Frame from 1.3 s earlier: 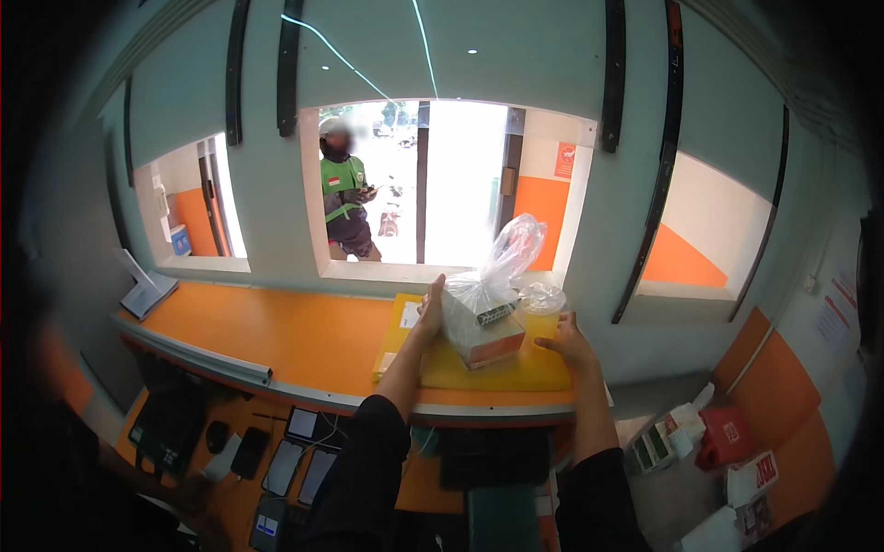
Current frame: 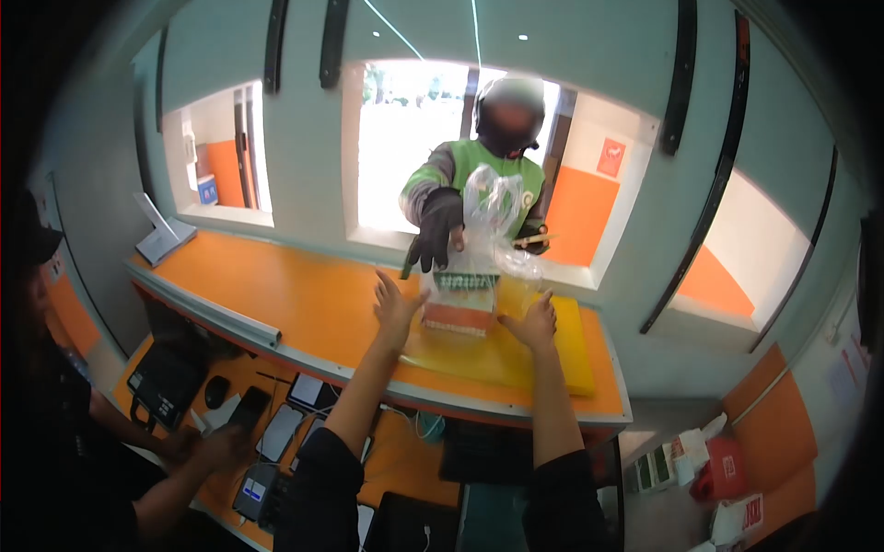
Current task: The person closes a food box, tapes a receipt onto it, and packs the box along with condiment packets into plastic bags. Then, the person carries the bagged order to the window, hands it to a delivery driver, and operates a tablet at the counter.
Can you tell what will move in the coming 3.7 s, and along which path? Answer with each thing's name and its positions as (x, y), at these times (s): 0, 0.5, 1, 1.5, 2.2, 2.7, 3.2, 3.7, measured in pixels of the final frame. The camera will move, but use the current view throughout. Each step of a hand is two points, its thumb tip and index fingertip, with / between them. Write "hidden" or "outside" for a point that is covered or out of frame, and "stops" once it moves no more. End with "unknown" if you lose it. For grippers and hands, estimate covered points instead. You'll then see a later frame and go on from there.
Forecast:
left hand: (427, 288)/(374, 271) (391, 276)/(334, 253) outside outside outside outside outside outside
right hand: (498, 318)/(546, 292) (535, 311)/(570, 295) outside (436, 538)/(443, 510) (442, 529)/(449, 501) (441, 530)/(450, 502) (440, 529)/(449, 497) outside

